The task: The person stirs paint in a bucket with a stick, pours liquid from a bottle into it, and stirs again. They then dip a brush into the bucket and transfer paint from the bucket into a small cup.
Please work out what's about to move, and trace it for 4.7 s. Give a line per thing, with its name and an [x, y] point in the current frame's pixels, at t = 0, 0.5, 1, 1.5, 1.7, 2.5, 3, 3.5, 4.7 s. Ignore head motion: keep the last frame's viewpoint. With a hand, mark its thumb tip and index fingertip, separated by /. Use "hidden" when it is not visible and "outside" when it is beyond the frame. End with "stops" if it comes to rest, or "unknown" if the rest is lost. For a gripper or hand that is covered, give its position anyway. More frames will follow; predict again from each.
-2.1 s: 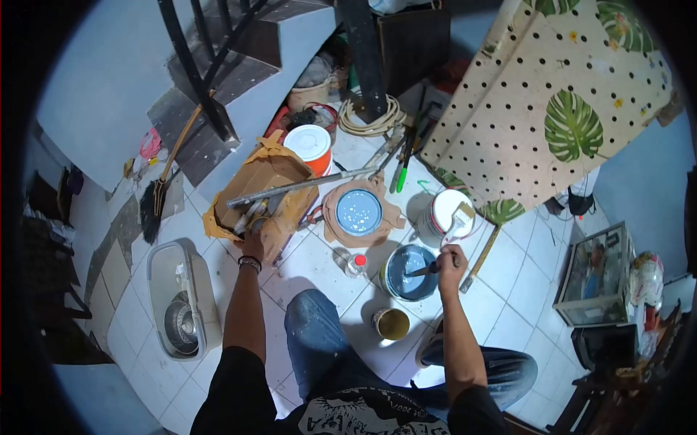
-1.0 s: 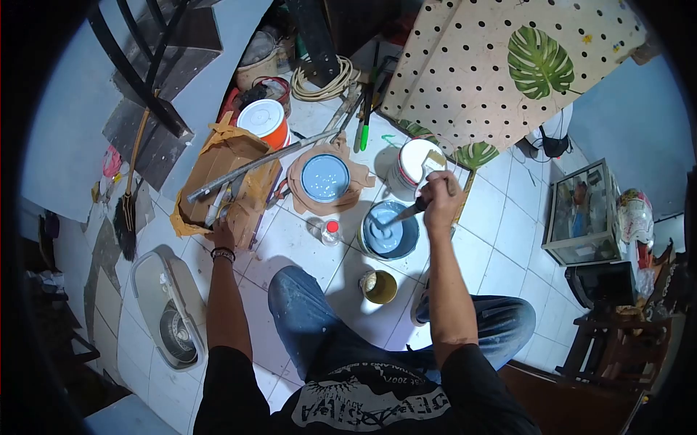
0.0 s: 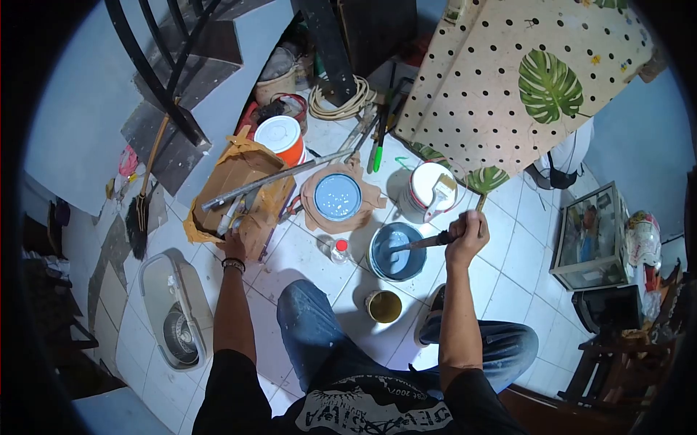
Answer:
stirring stick with black taped handle: [429, 241] [419, 246] [423, 240] [432, 244] [426, 256] [422, 232] [414, 241] [414, 248] [424, 250]
right hand: [472, 211]/[464, 221] [437, 214]/[432, 219] [449, 210]/[443, 216] [468, 216]/[461, 221] [447, 232]/[443, 238] [443, 202]/[438, 206] [431, 202]/[429, 208] [428, 219]/[425, 227] [454, 222]/[448, 231]

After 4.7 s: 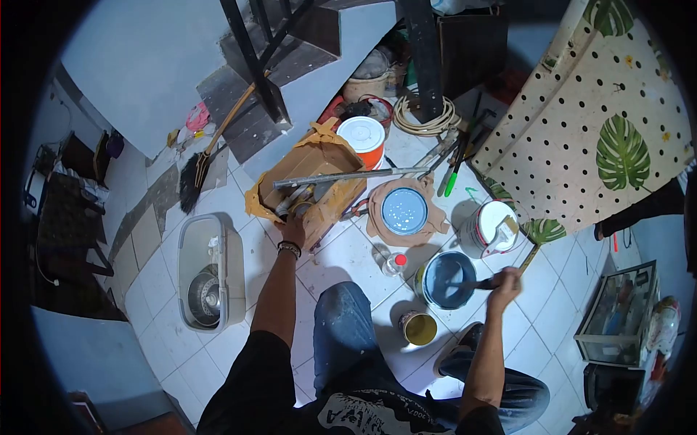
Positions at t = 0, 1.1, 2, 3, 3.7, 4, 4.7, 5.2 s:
stirring stick with black taped handle: [479, 285] [480, 285] [483, 277] [485, 320] [484, 307] [490, 305] [498, 290] [497, 288]
left hand: [300, 215]/[294, 211] [296, 213]/[293, 210] [294, 214]/[290, 211] [296, 213]/[291, 209] [298, 216]/[293, 211] [399, 214]/[381, 186] [435, 185]/[418, 162] [438, 245]/[432, 209]
right hand: [514, 265]/[506, 272] [515, 263]/[511, 266] [518, 262]/[514, 264] [509, 330]/[507, 324] [503, 329]/[512, 328] [510, 325]/[517, 322] [518, 307]/[526, 303] [520, 301]/[527, 297]

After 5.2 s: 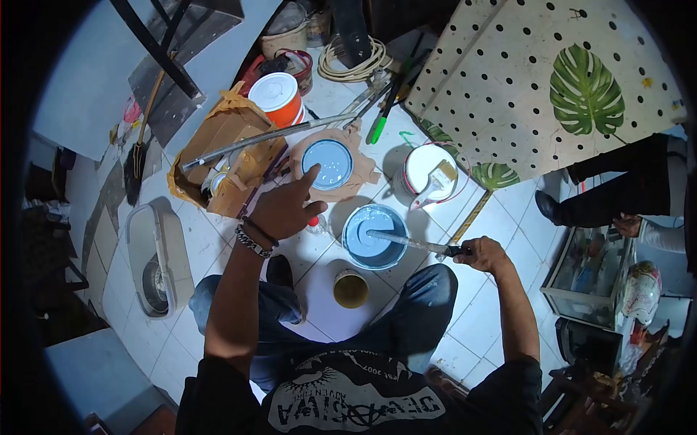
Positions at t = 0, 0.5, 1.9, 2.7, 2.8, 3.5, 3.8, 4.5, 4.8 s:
stirring stick with black taped handle: [427, 246] [440, 251] [429, 235] [404, 214] [404, 210] [376, 191] [369, 178] [351, 169] [346, 165]
paintbrush with white handle: [438, 179] [438, 179] [438, 179] [438, 179] [438, 179] [441, 181] [445, 223] [416, 254] [389, 238]
left hand: [323, 207]/[315, 166] [322, 228]/[316, 183] [413, 237]/[420, 208] [411, 230]/[390, 220] [412, 227]/[387, 219] [392, 202]/[376, 197] [384, 185]/[372, 183] [365, 168]/[352, 177] [360, 165]/[348, 172]
right hand: [455, 261]/[465, 255] [474, 268]/[483, 263] [469, 225]/[471, 226] [488, 148]/[488, 131] [487, 169]/[488, 161] [432, 201]/[445, 191] [448, 253]/[453, 239] [425, 283]/[431, 266] [405, 267]/[408, 248]

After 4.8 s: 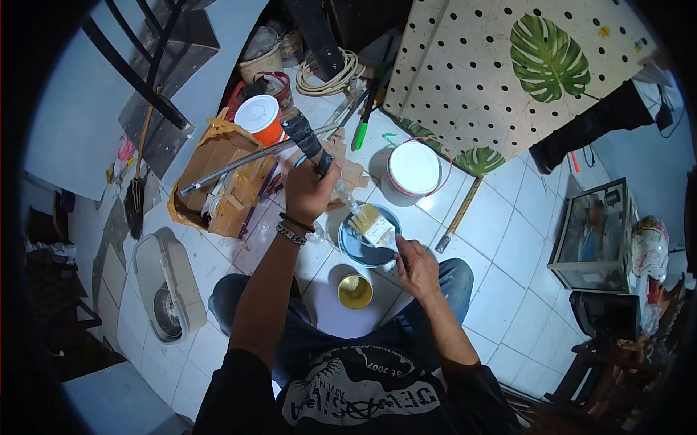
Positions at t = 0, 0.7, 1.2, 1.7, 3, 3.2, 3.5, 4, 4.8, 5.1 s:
stirring stick with black taped handle: [326, 165] [324, 171] [331, 178] [333, 177] [342, 188] [341, 185] [342, 194] [342, 199] [341, 204] [350, 207]
paintbrush with white handle: [380, 232] [401, 245] [409, 246] [421, 239] [406, 245] [408, 244] [405, 245] [409, 245] [403, 255] [407, 249]
left hand: [338, 163]/[329, 172] [340, 166]/[330, 176] [343, 168]/[333, 176] [343, 167]/[331, 175] [353, 187]/[352, 185] [348, 180]/[348, 183] [353, 188]/[350, 188] [360, 196]/[359, 197] [357, 204]/[360, 197] [365, 216]/[365, 211]
right hand: [399, 256]/[399, 237] [424, 264]/[421, 249] [420, 267]/[418, 253] [428, 259]/[427, 248] [416, 266]/[418, 256] stops

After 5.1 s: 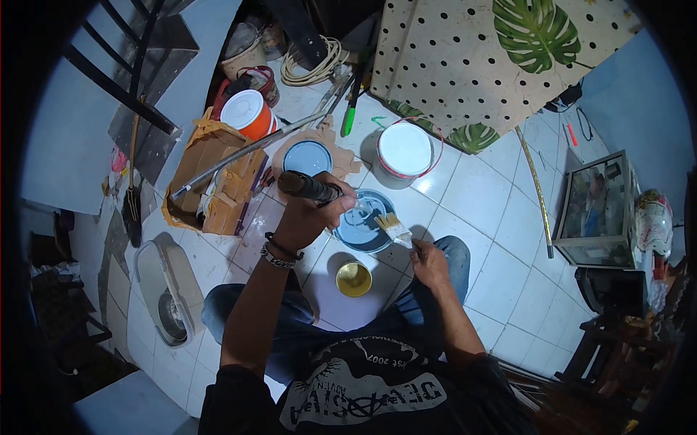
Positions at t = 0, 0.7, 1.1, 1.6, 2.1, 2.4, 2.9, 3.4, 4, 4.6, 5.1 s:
stirring stick with black taped handle: [332, 194] [308, 188] [318, 191] [292, 180] [271, 179] [271, 187] [300, 223] [343, 274] [349, 284] [332, 269] [321, 241]
paintbrush with white handle: [399, 233] [389, 240] [390, 238] [384, 243] [397, 232] [411, 209] [403, 188] [379, 182] [382, 189] [406, 198] [405, 214]
left hand: [348, 201]/[349, 196] [318, 176]/[321, 187] [333, 189]/[334, 190] [302, 168]/[311, 179] [269, 163]/[280, 171] [267, 170]/[275, 175] [318, 234]/[310, 233] [350, 301]/[344, 291] [353, 316]/[348, 306] [348, 289]/[340, 283] [337, 254]/[330, 251]
right hand: [412, 251]/[414, 242] [404, 259]/[405, 248] [406, 257]/[407, 246] [399, 260]/[400, 249] [416, 250]/[415, 238] [429, 229]/[429, 219] [427, 200]/[425, 190] [403, 183]/[395, 174] [407, 188]/[399, 183] [427, 210]/[424, 199] [424, 231]/[422, 219]

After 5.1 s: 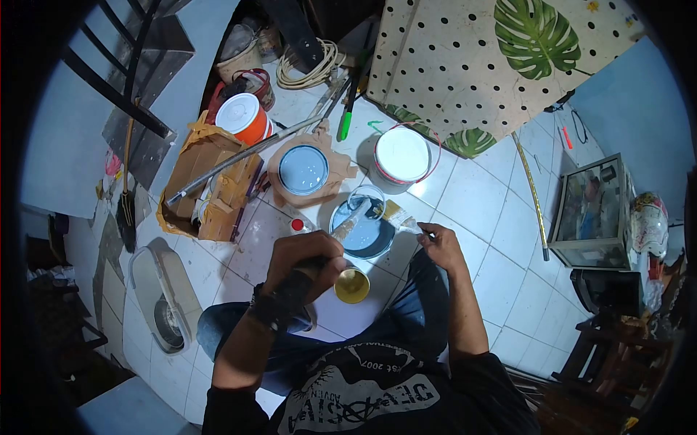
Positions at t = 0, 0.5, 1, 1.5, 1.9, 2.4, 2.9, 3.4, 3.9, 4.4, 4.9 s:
stirring stick with black taped handle: [323, 253] [297, 237] [300, 227] [313, 234] [322, 233] [333, 224] [334, 212] [326, 211] [328, 214] [344, 228] [346, 226]
paintbrush with white handle: [404, 221] [392, 240] [407, 235] [385, 219] [381, 227] [408, 229] [392, 239] [394, 236] [385, 229] [388, 226] [395, 228]
left hand: [340, 266]/[333, 263] [312, 225]/[313, 232] [314, 213]/[315, 221] [329, 221]/[329, 228] [346, 224]/[339, 227] [351, 228]/[345, 219] [345, 206]/[345, 205] [338, 203]/[337, 206] [337, 203]/[335, 202] [358, 231]/[357, 223] [359, 232]/[354, 220]
right hand: [423, 238]/[420, 226] [408, 255]/[408, 244] [426, 256]/[425, 243] [405, 242]/[401, 224] [403, 245]/[397, 229] [428, 249]/[428, 233] [413, 261]/[410, 245] [421, 259]/[417, 240] [414, 249]/[409, 233] [415, 239]/[407, 227] [416, 244]/[414, 233]

